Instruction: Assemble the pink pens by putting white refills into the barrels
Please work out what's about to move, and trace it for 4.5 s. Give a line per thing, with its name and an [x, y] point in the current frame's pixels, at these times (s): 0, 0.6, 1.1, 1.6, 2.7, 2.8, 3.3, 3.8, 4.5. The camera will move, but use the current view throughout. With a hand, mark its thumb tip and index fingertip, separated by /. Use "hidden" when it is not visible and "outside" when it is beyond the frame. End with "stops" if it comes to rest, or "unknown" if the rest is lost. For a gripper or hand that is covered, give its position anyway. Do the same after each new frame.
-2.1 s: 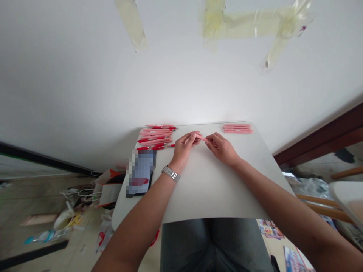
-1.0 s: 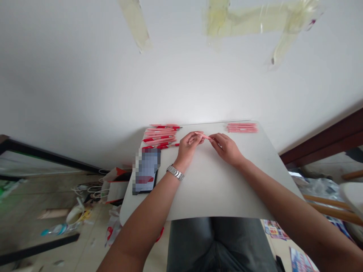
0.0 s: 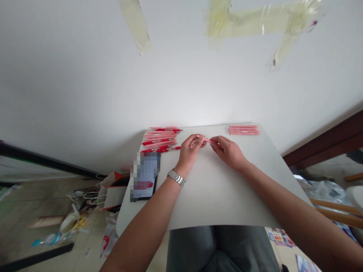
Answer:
pink pen barrel: [210, 141] [212, 141] [216, 143] [217, 144] [222, 142] stops
short pink pen tip section: [205, 139] [205, 139] [206, 140] [204, 139] [193, 139] [192, 133] [193, 140] [192, 142] hidden
left hand: [204, 138]/[205, 139] [205, 138]/[206, 140] [203, 137]/[203, 139] [201, 136]/[202, 137] [192, 134]/[194, 136] [193, 136]/[195, 136] [194, 141]/[194, 140] [192, 142]/[190, 143] [193, 142]/[194, 140]
right hand: [213, 145]/[211, 144] [213, 146]/[210, 141] [214, 145]/[213, 144] [213, 146]/[213, 143] [218, 142]/[219, 143] stops

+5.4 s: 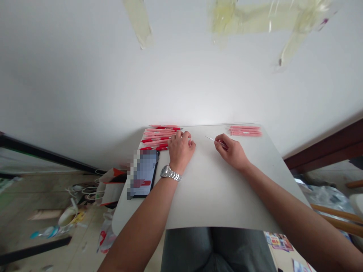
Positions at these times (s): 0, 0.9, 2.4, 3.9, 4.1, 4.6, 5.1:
left hand: [190, 142]/[190, 139] [208, 142]/[206, 141] [196, 135]/[192, 132] [186, 140]/[187, 142] [186, 140]/[186, 142] [186, 136]/[187, 136] [206, 140]/[204, 138]

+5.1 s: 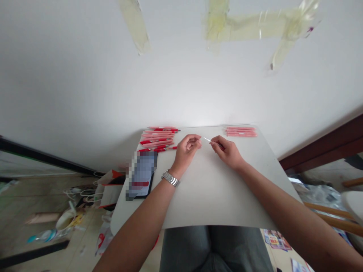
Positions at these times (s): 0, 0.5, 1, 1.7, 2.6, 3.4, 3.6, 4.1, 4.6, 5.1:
white pen refill: [206, 140] [205, 142] [203, 141] [186, 139] [193, 142] [196, 145] [194, 149] [190, 158] stops
left hand: [202, 141]/[201, 139] [206, 144]/[205, 143] [198, 138]/[197, 139] [182, 131]/[180, 132] [196, 142]/[196, 138] [198, 146]/[196, 144] [199, 148]/[198, 146] [194, 144]/[193, 144] stops

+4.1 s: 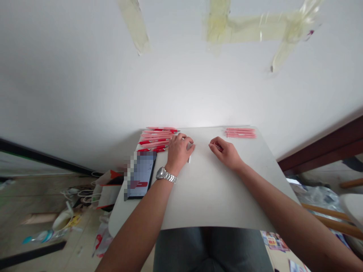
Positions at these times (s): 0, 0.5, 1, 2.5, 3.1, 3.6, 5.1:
pink pen barrel: [216, 145] [216, 145] [214, 143] [210, 147] [207, 143] stops
short pink pen tip section: hidden [190, 144] hidden [201, 147] [198, 142] [198, 141] hidden
left hand: [194, 145]/[193, 144] [191, 144]/[191, 142] [193, 143]/[194, 142] [204, 147]/[205, 147] [200, 143]/[200, 142] stops
right hand: [210, 146]/[212, 147] [211, 146]/[212, 147] [211, 146]/[212, 144] [208, 148]/[209, 147] [210, 146]/[211, 142] [211, 145]/[212, 144] [213, 140]/[215, 138]

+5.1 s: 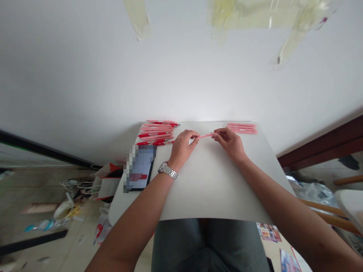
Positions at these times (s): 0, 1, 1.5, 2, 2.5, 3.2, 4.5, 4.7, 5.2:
left hand: [198, 138]/[200, 137] [198, 142]/[200, 141] [198, 142]/[199, 141] [199, 145]/[200, 140] [195, 142]/[198, 138] [189, 136]/[194, 135] [189, 143]/[193, 142] stops

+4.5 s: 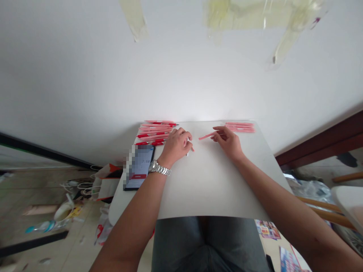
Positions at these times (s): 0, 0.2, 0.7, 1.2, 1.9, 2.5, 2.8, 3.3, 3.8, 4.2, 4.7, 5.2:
pink pen barrel: [208, 136] [208, 136] [208, 136] [208, 136] [207, 131] [206, 132] [206, 133] [204, 135] [205, 136] [206, 132] [212, 129] [212, 129]
left hand: [188, 142]/[192, 141] [189, 144]/[192, 143] [190, 144]/[192, 143] [191, 137]/[191, 138] [192, 134]/[192, 135] [190, 131]/[190, 131] [191, 131]/[192, 131] [194, 133]/[193, 134] [195, 133]/[195, 133] [194, 133]/[194, 133] [194, 147]/[195, 142] [191, 150]/[194, 145]
right hand: [214, 133]/[214, 130] [214, 133]/[213, 130] [214, 133]/[213, 130] [214, 133]/[213, 131] [212, 134]/[216, 134] [211, 136]/[211, 134] [210, 137]/[211, 135] [209, 138]/[209, 136] [209, 139]/[208, 137] [210, 138]/[210, 136] [213, 135]/[214, 134] [213, 135]/[214, 134]

